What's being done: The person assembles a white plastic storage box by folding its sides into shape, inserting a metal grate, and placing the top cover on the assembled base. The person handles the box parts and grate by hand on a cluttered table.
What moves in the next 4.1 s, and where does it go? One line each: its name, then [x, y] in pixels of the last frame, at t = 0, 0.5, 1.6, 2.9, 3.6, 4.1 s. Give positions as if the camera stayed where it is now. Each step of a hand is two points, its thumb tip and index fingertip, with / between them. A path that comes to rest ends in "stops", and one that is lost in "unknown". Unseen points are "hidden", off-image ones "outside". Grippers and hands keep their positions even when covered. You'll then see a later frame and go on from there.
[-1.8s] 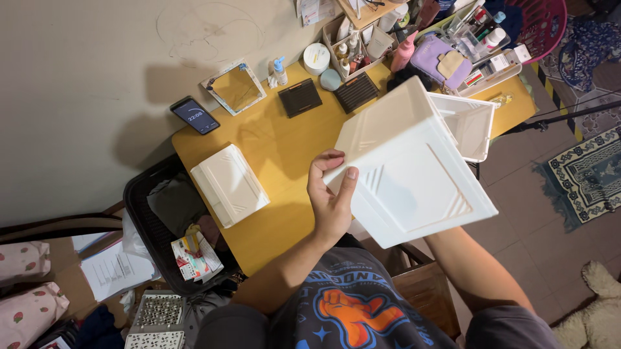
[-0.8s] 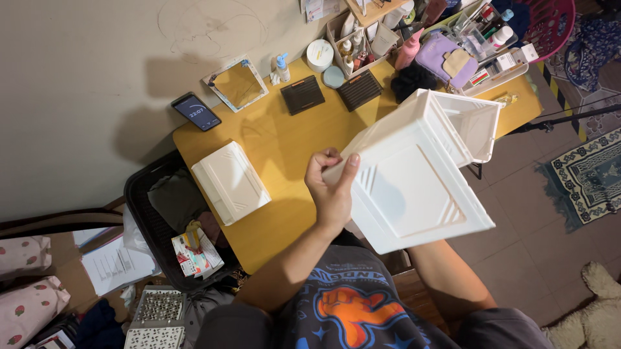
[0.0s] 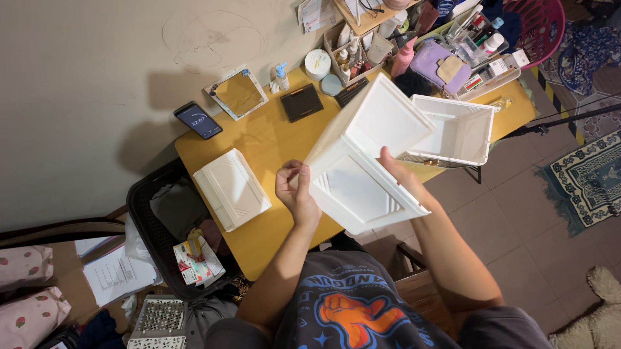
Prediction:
white folding plastic storage box: [367, 155] [363, 174] [349, 167] [335, 165] stops
left hand: [305, 168]/[300, 173] [294, 165]/[305, 164] [317, 187]/[317, 172] [312, 192]/[306, 177] [312, 183]/[309, 165] [319, 179]/[311, 164]
right hand: [381, 157]/[362, 171] [349, 198]/[343, 190] [335, 214]/[332, 202] [315, 172]/[321, 174] [314, 171]/[320, 174] [334, 167]/[342, 170]

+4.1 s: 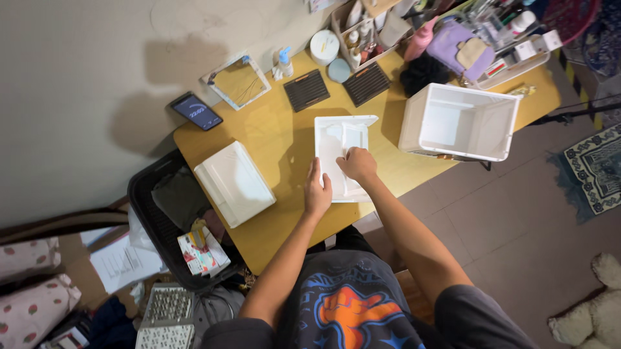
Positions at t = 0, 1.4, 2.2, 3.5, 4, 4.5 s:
white folding plastic storage box: [343, 157] [340, 163] [366, 140] [355, 152] [362, 150] [385, 164]
left hand: [325, 174]/[317, 158] [341, 119]/[354, 136] [348, 151]/[365, 145] [351, 183]/[353, 178] [344, 171]/[354, 167] [354, 161]/[372, 159]
right hand: [341, 161]/[349, 163] [367, 159]/[373, 148] [396, 175]/[397, 157] [393, 159]/[382, 159] [397, 155]/[382, 151] [385, 176]/[374, 170]

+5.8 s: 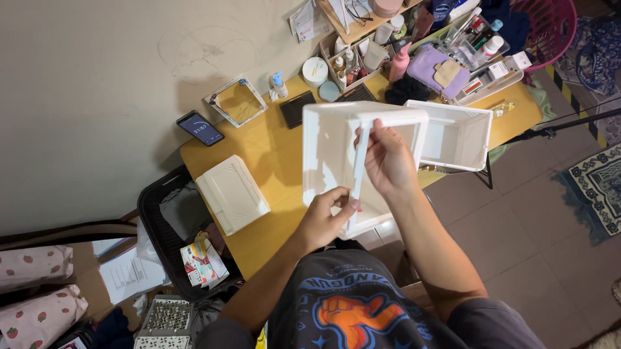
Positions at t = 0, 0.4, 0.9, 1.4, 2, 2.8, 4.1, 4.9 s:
white folding plastic storage box: [361, 165] [368, 154] [362, 141] [347, 178] [335, 206] [352, 177] [367, 163] [345, 163]
left hand: [355, 202]/[359, 203] [346, 171]/[353, 174] [360, 135]/[360, 146] [328, 129]/[322, 143] [319, 147]/[308, 162] [337, 120]/[327, 136] [341, 141]/[339, 159] [340, 144]/[340, 160]
right hand: [381, 121]/[368, 124] [381, 122]/[371, 110] [355, 192]/[349, 187] [343, 184]/[333, 172] [324, 215]/[313, 205] [346, 210]/[338, 197] [369, 163]/[355, 165] [355, 155]/[344, 163]

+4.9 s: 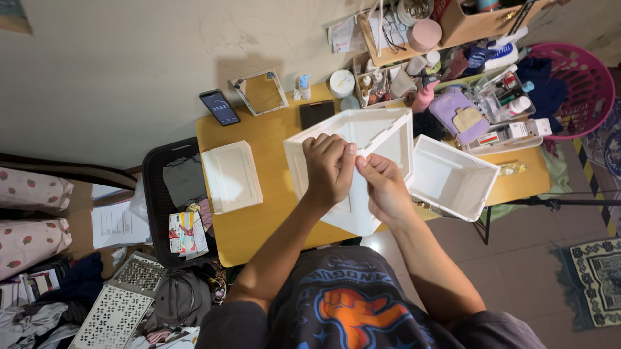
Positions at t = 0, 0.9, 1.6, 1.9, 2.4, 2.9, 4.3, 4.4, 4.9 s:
white folding plastic storage box: [351, 165] [362, 138] [363, 148] [363, 145] [367, 125] [358, 123] [353, 161] [351, 164] [354, 186]
left hand: [351, 146]/[347, 161] [299, 149]/[283, 133] [322, 167]/[300, 149] [321, 168]/[295, 147] [298, 159]/[314, 148] [283, 147]/[304, 138] [299, 159]/[309, 148] [297, 157]/[310, 155] [349, 192]/[344, 191]
right hand: [362, 160]/[350, 165] [420, 126]/[395, 117] [370, 192]/[370, 154] [368, 195]/[368, 159] [320, 200]/[324, 195] [422, 167]/[461, 147] [414, 181]/[403, 164] [410, 177]/[401, 170] [385, 163]/[387, 165]

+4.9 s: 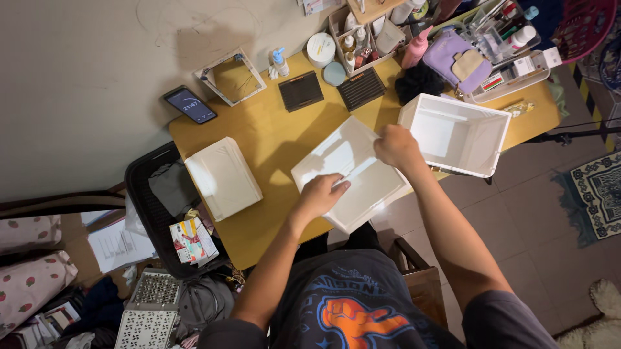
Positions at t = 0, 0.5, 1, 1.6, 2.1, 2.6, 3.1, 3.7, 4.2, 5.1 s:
white folding plastic storage box: [351, 174] [347, 179] [349, 177] [350, 174] [347, 174] [346, 175] [338, 176] stops
ribbed smoky grate panel with handle: [361, 89] [361, 89] [361, 89] [361, 89] [361, 89] [361, 89] [361, 89] [361, 89] [353, 90] [351, 115]
left hand: [348, 183]/[342, 181] [334, 177]/[336, 190] [324, 172]/[331, 185] [321, 175]/[329, 175] [320, 177]/[327, 177] [319, 177]/[325, 178] [309, 167]/[303, 157] [333, 113]/[328, 108] [337, 112]/[332, 107] [326, 144]/[325, 132]
right hand: [381, 142]/[383, 143] [353, 133]/[361, 124] [374, 182]/[393, 165] [372, 182]/[379, 172] [370, 179]/[374, 168] [368, 179]/[372, 157] [377, 174]/[396, 156] [354, 109]/[380, 81] [342, 114]/[374, 75] [338, 146]/[377, 92]

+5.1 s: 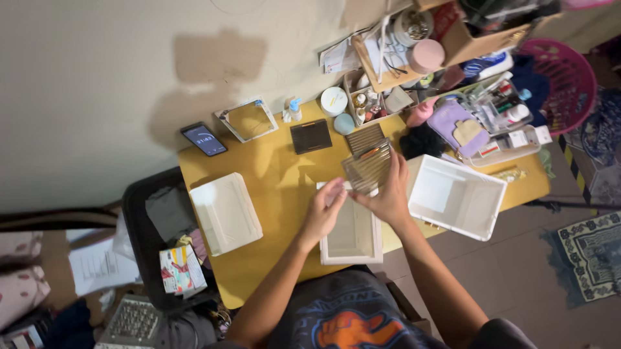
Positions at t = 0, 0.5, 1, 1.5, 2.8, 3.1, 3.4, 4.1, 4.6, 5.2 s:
ribbed smoky grate panel with handle: [369, 168] [346, 217] [354, 247] [365, 253] [350, 213] [348, 212] [347, 211] stops
left hand: [344, 192]/[342, 180] [320, 233]/[326, 226] [332, 264]/[335, 252] [346, 256]/[351, 254] [317, 200]/[324, 198] stops
right hand: [354, 195]/[394, 150] [355, 248]/[396, 227] [369, 263]/[372, 242] [392, 254]/[399, 238] [372, 211]/[368, 213] [368, 210]/[363, 211] [368, 208]/[364, 209] stops

